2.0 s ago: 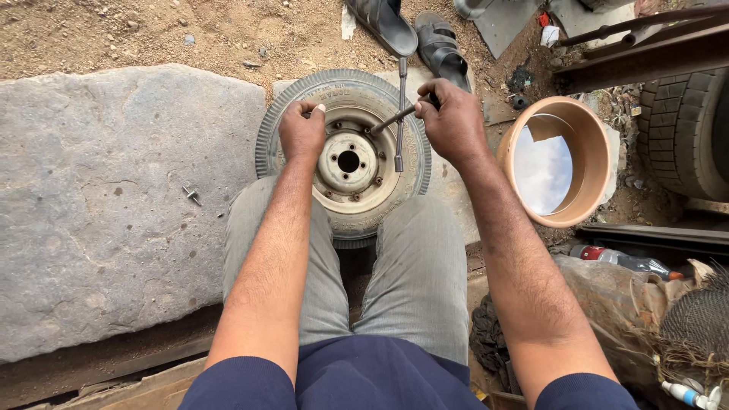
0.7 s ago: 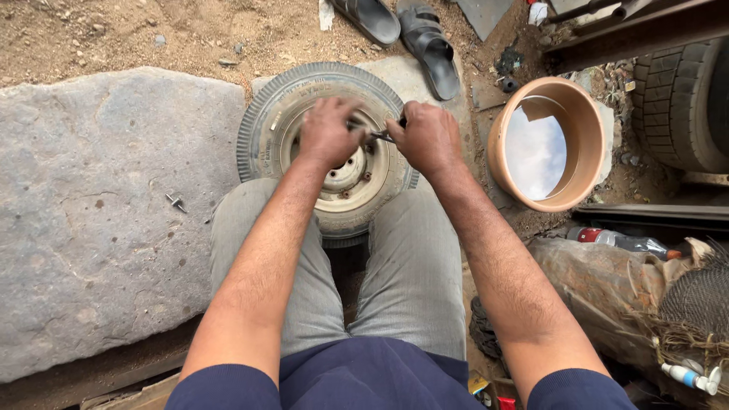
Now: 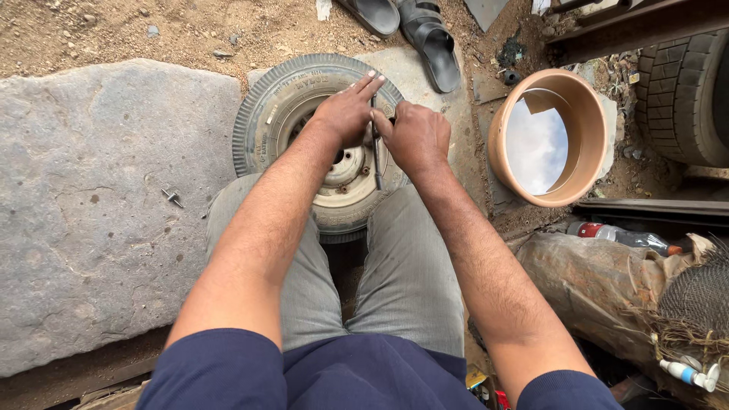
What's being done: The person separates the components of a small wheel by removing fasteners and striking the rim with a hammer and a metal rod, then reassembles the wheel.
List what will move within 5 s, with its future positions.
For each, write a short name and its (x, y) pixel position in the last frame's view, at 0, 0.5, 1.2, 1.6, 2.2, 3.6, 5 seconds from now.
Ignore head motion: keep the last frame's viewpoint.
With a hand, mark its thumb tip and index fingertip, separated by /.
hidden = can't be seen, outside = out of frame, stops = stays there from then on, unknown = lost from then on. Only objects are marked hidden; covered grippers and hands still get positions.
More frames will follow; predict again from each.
metal cross wrench: (375, 131) (365, 135) (318, 128) (323, 122) (328, 139) (321, 123) (319, 108)
left hand: (368, 135)/(370, 124) (361, 134)/(352, 114) (324, 131)/(299, 136) (327, 130)/(297, 134) (318, 144)/(299, 149) (321, 133)/(279, 103) (327, 105)/(330, 106)
right hand: (371, 115)/(400, 124) (382, 180)/(394, 174) (355, 127)/(363, 117) (350, 124)/(359, 113) (369, 100)/(362, 102) (324, 53)/(321, 58) (326, 105)/(332, 90)

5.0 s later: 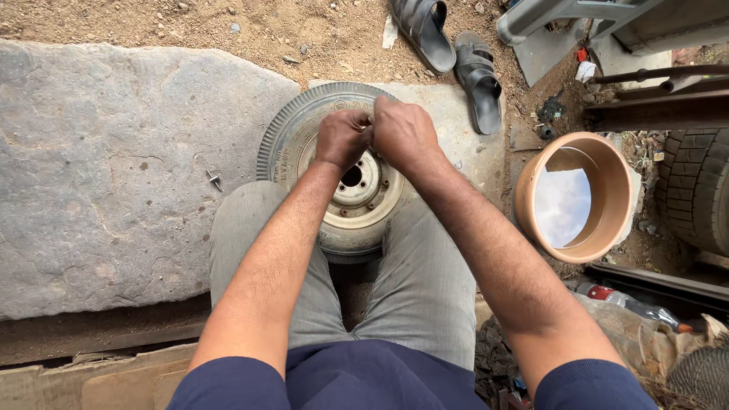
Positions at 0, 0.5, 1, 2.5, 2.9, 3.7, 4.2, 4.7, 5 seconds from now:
metal cross wrench: (369, 128) (366, 129) (370, 128) (367, 127) (370, 126) (368, 127) (367, 121) (398, 109) (395, 129)
left hand: (377, 126)/(379, 128) (373, 127)/(376, 132) (378, 126)/(375, 126) (369, 129)/(344, 124) (372, 139)/(356, 136) (374, 132)/(371, 115) (361, 120)/(350, 106) (295, 123)/(282, 123) (297, 124)/(284, 125)
right hand: (377, 126)/(385, 113) (368, 119)/(394, 114) (372, 135)/(382, 123) (372, 114)/(383, 116) (376, 119)/(391, 122) (370, 128)/(358, 109) (372, 128)/(383, 119) (425, 98)/(427, 92) (426, 106)/(427, 105)

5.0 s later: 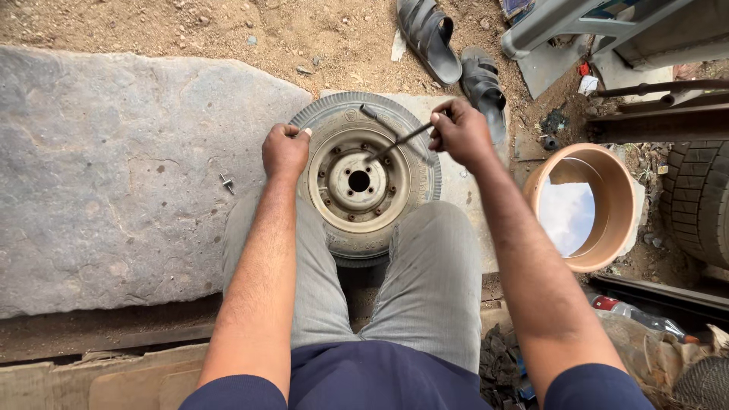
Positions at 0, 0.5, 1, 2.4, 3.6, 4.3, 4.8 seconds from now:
metal cross wrench: (403, 138) (410, 128) (413, 125) (479, 172) stops
left hand: (308, 132)/(296, 133) (311, 134)/(299, 135) (319, 135)/(307, 135) (324, 180)/(324, 183) (330, 159)/(336, 154) (334, 158)/(336, 160) (333, 159)/(335, 161)
right hand: (434, 116)/(435, 115) (440, 109)/(442, 108) (443, 108)/(445, 106) (377, 163)/(379, 159) (393, 168)/(388, 169) (392, 166)/(392, 159) (395, 195)/(396, 197)

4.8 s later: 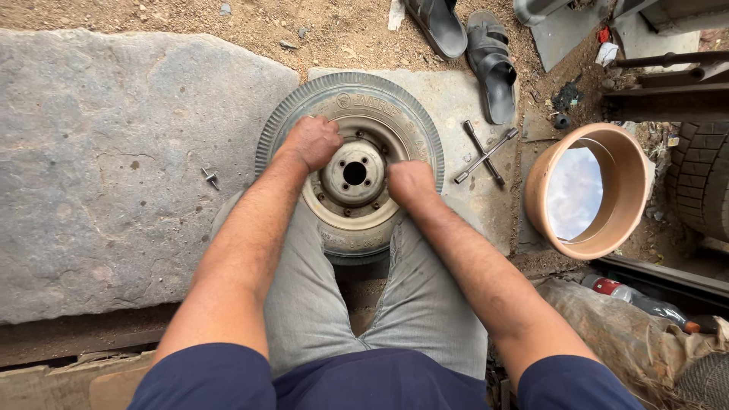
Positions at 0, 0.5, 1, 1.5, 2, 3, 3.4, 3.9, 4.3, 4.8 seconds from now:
handful of small nuts: hidden hidden (397, 170) hidden hidden hidden hidden (399, 188) (383, 190) (464, 176)
left hand: (327, 144)/(329, 145) (328, 142)/(332, 143) (311, 122)/(313, 123) (324, 183)/(327, 177) (327, 188)/(326, 188) (341, 176)/(340, 172) (348, 194)/(346, 195) (347, 200)/(339, 201) (367, 180)/(356, 176) (344, 162)/(324, 143)
right hand: (395, 180)/(396, 181) (392, 182)/(393, 184) (396, 148)/(389, 153) (364, 177)/(367, 179) (370, 195)/(371, 191) (365, 195)/(372, 194) (381, 172)/(385, 171) (392, 164)/(389, 167) (380, 161)/(368, 175) (458, 137)/(453, 143)

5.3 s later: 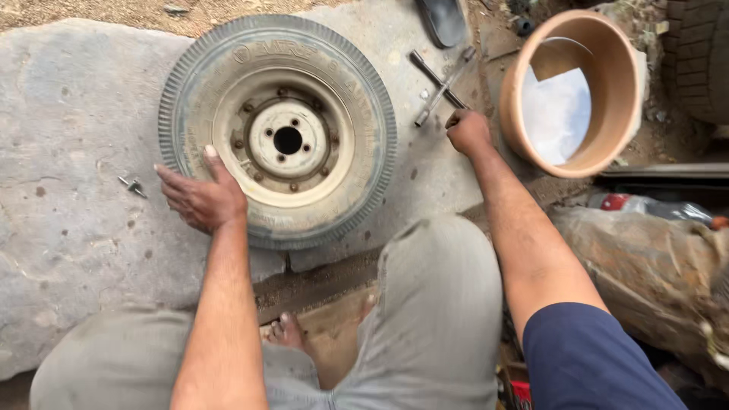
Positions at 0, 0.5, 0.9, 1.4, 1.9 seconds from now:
small wheel with tire: (280, 134) (283, 135) (288, 131) (312, 190) (296, 116)
handful of small nuts: (452, 123) (447, 103) (447, 103) (447, 103) hidden
left hand: (210, 149)/(151, 168) (210, 150)/(156, 168) (195, 133)/(163, 163) (183, 154)/(196, 168) (48, 122)/(74, 62)
right hand: (447, 124)/(444, 120) (475, 75)/(471, 69) (401, 80)/(390, 99) (402, 134)/(392, 146) (498, 56)/(443, 53)

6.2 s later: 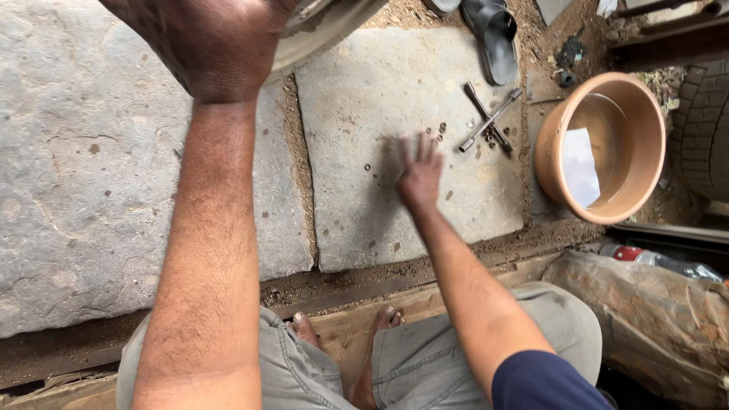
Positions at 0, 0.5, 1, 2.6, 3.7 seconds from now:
small wheel with tire: hidden hidden (355, 14) (330, 155) (312, 156)
right hand: (419, 172)/(398, 132) (455, 155)/(448, 107) outside (372, 231)/(417, 170) (365, 237)/(382, 194)

